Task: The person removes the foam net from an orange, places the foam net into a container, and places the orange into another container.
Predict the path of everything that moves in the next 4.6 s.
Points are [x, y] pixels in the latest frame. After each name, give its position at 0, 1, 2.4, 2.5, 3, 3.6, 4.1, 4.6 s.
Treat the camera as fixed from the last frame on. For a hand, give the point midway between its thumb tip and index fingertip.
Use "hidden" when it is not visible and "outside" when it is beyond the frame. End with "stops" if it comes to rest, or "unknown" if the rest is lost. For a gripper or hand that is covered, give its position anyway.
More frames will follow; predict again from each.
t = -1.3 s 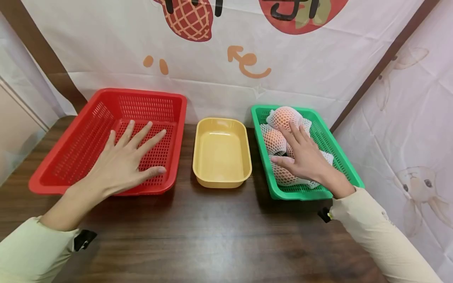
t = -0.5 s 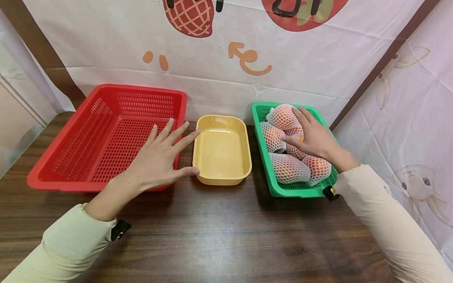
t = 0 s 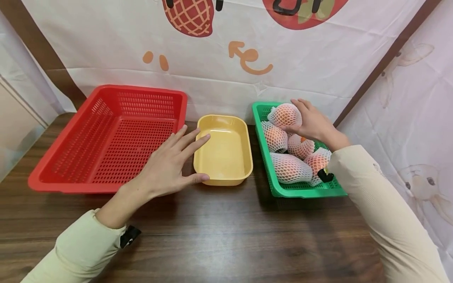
orange: [285, 116] [282, 116] [274, 133] [270, 139] [249, 172] [230, 194] [223, 206] [218, 209]
white foam net: [284, 116] [280, 116] [271, 132] [267, 139] [247, 172] [230, 194] [223, 206] [218, 209]
left hand: [200, 156] [211, 156] [216, 151] [220, 155] [230, 180] [220, 200] [213, 202] [209, 204]
right hand: [278, 114] [274, 114] [265, 133] [261, 138] [240, 169] [222, 190] [222, 201] [220, 206]

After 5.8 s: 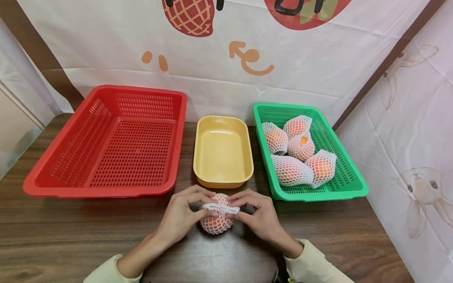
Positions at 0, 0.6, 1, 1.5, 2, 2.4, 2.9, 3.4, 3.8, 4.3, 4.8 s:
left hand: [208, 210] [206, 213] [202, 212] [211, 213] [203, 209] [204, 206] [206, 212] [199, 205] [205, 209] stops
right hand: [220, 210] [218, 209] [214, 211] [217, 209] [212, 209] [213, 208] [213, 208] [210, 208] [215, 204] stops

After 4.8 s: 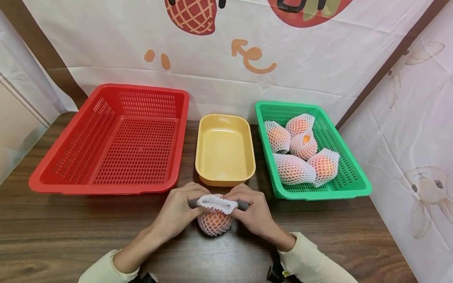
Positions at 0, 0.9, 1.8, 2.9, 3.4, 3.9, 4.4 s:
white foam net: [215, 213] [215, 213] [216, 212] [217, 210] [216, 206] [219, 203] [216, 201]

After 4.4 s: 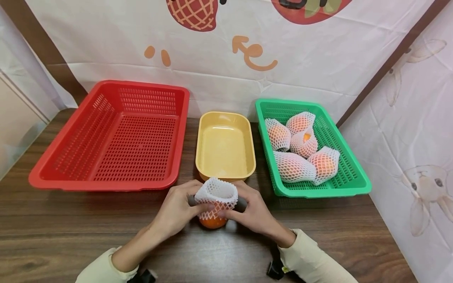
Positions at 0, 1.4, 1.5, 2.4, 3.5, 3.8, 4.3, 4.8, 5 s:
orange: [213, 215] [213, 215] [213, 215] [210, 214] [204, 206] [185, 185] [150, 128] [137, 101] [137, 96]
white foam net: [216, 198] [220, 194] [221, 194] [228, 180] [233, 152] [231, 149] [225, 134] [218, 132] [217, 132]
left hand: [207, 202] [206, 201] [207, 202] [208, 209] [198, 203] [180, 182] [144, 126] [128, 95] [128, 89]
right hand: [210, 202] [213, 201] [213, 200] [218, 194] [227, 163] [226, 157] [221, 141] [215, 136] [214, 135]

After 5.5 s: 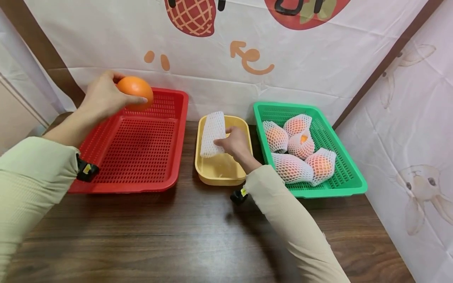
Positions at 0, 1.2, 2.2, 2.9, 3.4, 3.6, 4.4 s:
orange: [134, 93] [130, 111] [132, 121] stops
left hand: [126, 88] [123, 105] [121, 116] [121, 104] [135, 98] [146, 107] [183, 141]
right hand: [211, 139] [208, 145] [210, 146] [223, 124] [251, 123] [259, 130] [276, 150]

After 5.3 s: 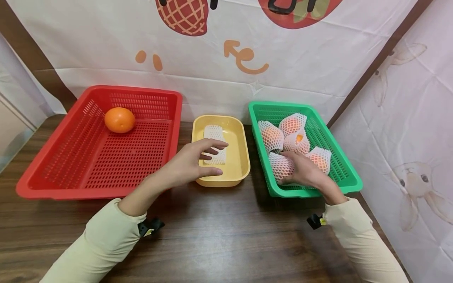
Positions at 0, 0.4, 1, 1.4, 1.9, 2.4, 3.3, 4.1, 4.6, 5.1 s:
pale fruit in white foam net: [283, 166] [285, 160] [284, 147] [263, 157] [239, 178] [221, 197] [209, 215] [205, 216] [207, 213] [209, 211]
left hand: [216, 160] [223, 163] [223, 165] [224, 166] [219, 169] [214, 189] [195, 210] [201, 205] [201, 205] [195, 201]
right hand: [270, 167] [274, 160] [279, 146] [259, 157] [233, 174] [215, 193] [217, 200] [208, 203] [206, 199] [204, 198]

